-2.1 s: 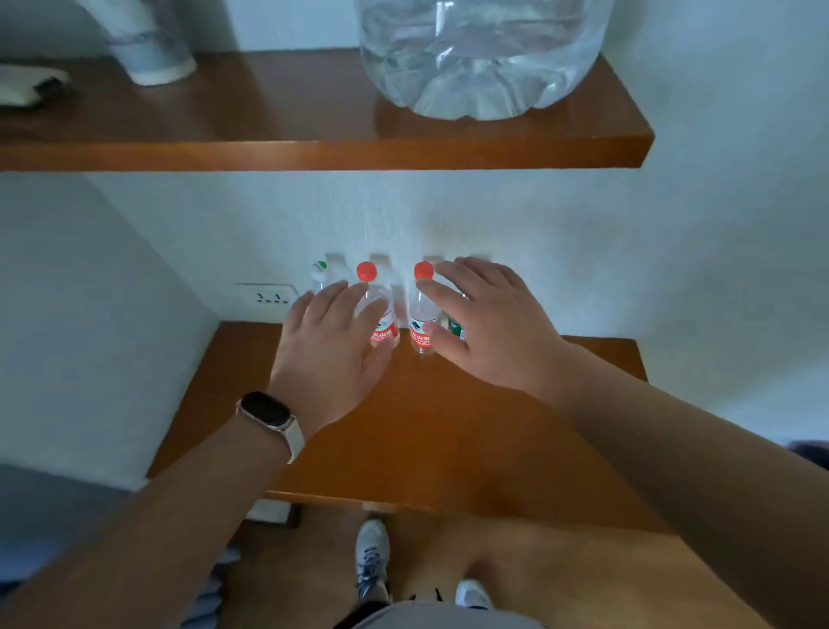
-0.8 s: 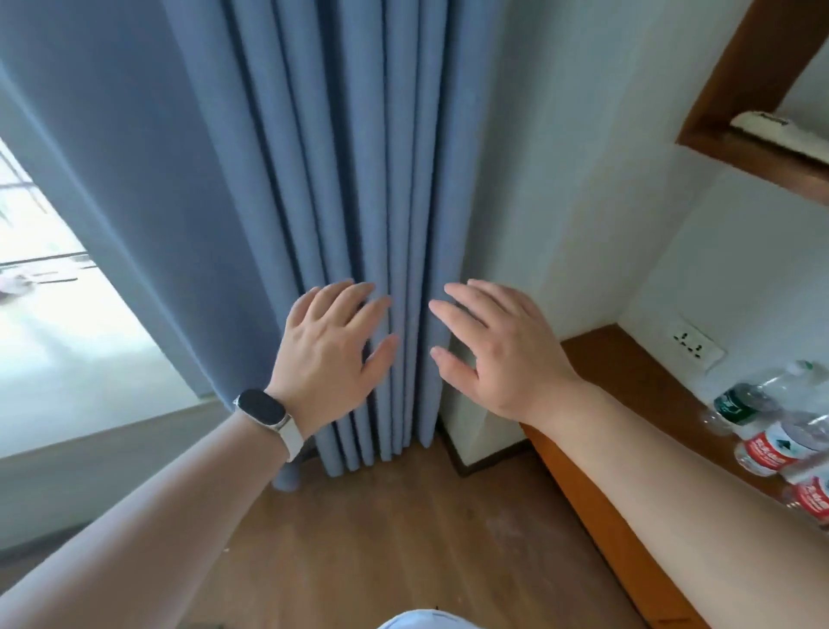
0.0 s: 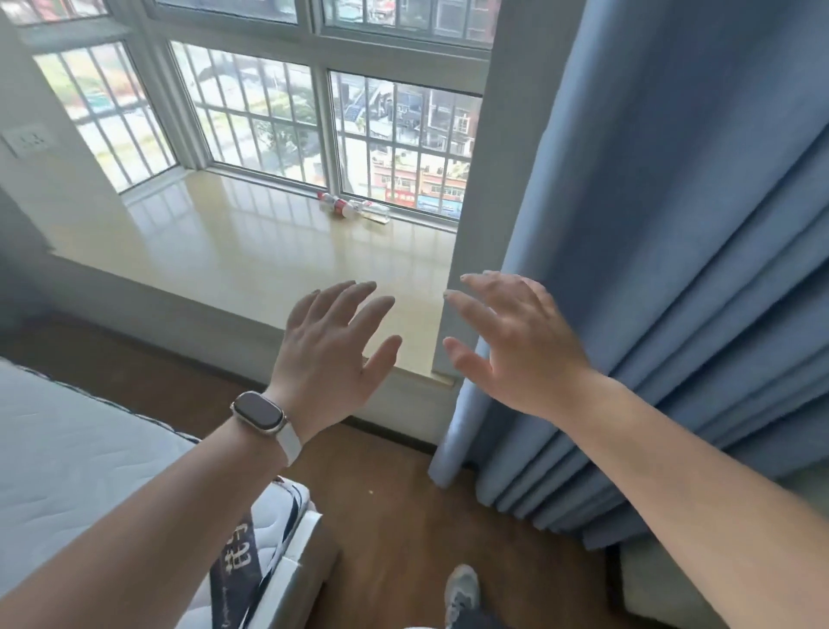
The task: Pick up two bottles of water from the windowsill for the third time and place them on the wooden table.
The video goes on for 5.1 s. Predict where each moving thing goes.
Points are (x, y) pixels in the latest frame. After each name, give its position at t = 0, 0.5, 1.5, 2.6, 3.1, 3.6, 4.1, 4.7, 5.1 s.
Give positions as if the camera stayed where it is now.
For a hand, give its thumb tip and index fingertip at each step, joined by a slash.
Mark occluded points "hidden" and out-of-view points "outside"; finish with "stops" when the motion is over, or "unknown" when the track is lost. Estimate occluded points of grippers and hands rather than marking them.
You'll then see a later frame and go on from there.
left hand: (390, 336)/(382, 301) (387, 251)/(371, 225) (259, 195)/(247, 179) (216, 134)/(202, 126) (258, 116)/(251, 109) (248, 107)/(250, 101) (269, 133)/(277, 131) (322, 185)/(327, 181) (334, 205)/(338, 196)
right hand: (452, 335)/(456, 296) (428, 251)/(421, 225) (307, 184)/(305, 167) (244, 125)/(241, 117) (293, 108)/(297, 101) (278, 121)/(288, 116) (295, 138)/(309, 140) (346, 182)/(356, 180) (362, 204)/(371, 197)

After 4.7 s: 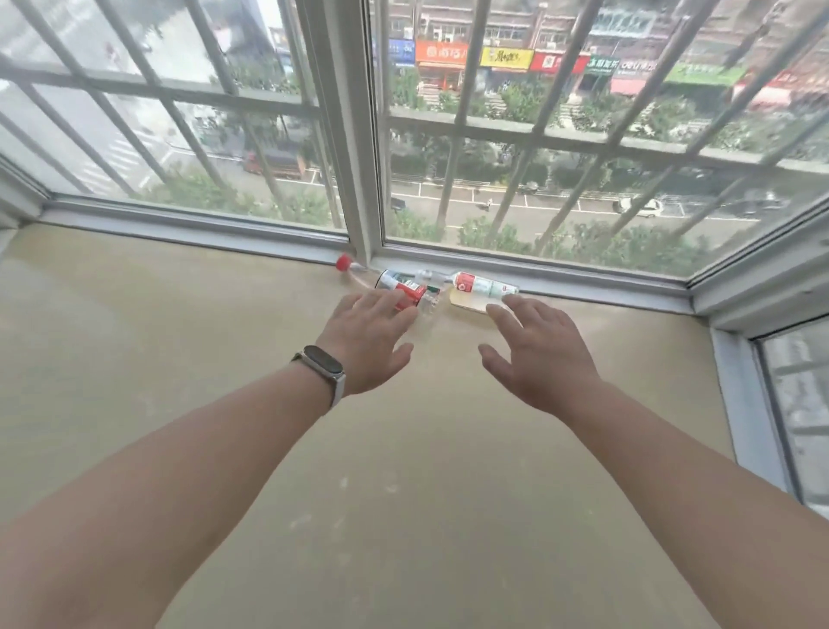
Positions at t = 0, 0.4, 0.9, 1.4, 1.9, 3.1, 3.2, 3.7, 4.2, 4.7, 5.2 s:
red-capped water bottle with red and blue label: (394, 285) (394, 285) (396, 292) (385, 307) (375, 317) (448, 343) (460, 347) (502, 566) outside hidden hidden
clear square bottle with white cap and green neck label: (475, 291) (475, 291) (467, 291) (462, 305) (460, 307) (663, 390) (741, 425) hidden hidden hidden hidden
left hand: (404, 348)/(405, 318) (399, 316)/(399, 282) (397, 311)/(411, 289) (400, 308)/(393, 301) (396, 312)/(354, 305) (476, 433)/(446, 372) (507, 470)/(455, 386) outside unknown
right hand: (486, 349)/(496, 316) (478, 321)/(487, 286) (476, 315)/(491, 279) (466, 332)/(485, 302) (460, 330)/(476, 293) (635, 460)/(703, 398) (697, 509)/(796, 454) unknown

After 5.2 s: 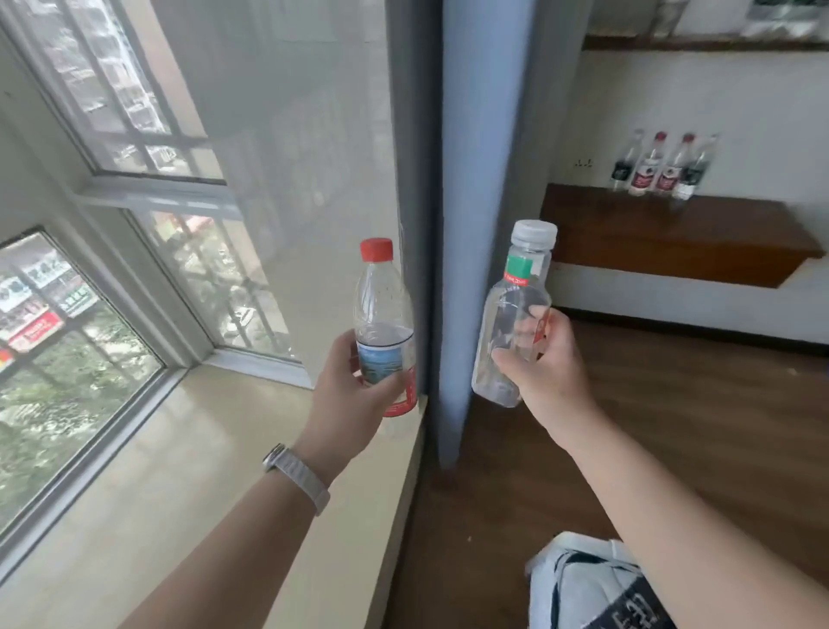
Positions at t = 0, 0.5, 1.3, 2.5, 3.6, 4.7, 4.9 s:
red-capped water bottle with red and blue label: (385, 331) (558, 260) (612, 180) (804, 157) (760, 129) (799, 131) (784, 136)
clear square bottle with white cap and green neck label: (513, 320) (680, 263) (695, 203) outside outside outside (821, 141)
left hand: (404, 376)/(380, 342) (572, 288)/(553, 257) (619, 195)/(607, 171) (809, 171)/(800, 151) (767, 139)/(760, 126) (810, 140)/(793, 130) (795, 145)/(781, 135)
right hand: (496, 350)/(521, 322) (651, 282)/(692, 257) (667, 217)/(706, 198) outside (819, 137)/outside outside (814, 149)/(823, 141)

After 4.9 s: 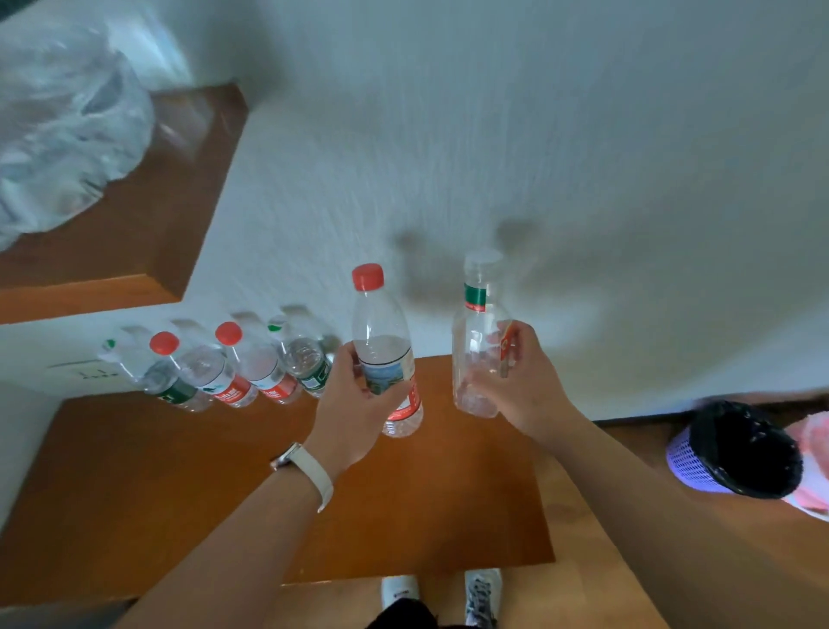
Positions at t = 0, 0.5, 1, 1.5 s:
clear square bottle with white cap and green neck label: (482, 340) (452, 347) (438, 348) (433, 352)
left hand: (412, 385)/(381, 347) (398, 385)/(371, 357) (399, 372)/(367, 350) (399, 371)/(366, 345)
right hand: (464, 372)/(488, 334) (443, 378)/(463, 352) (415, 373)/(452, 350) (426, 384)/(456, 350)

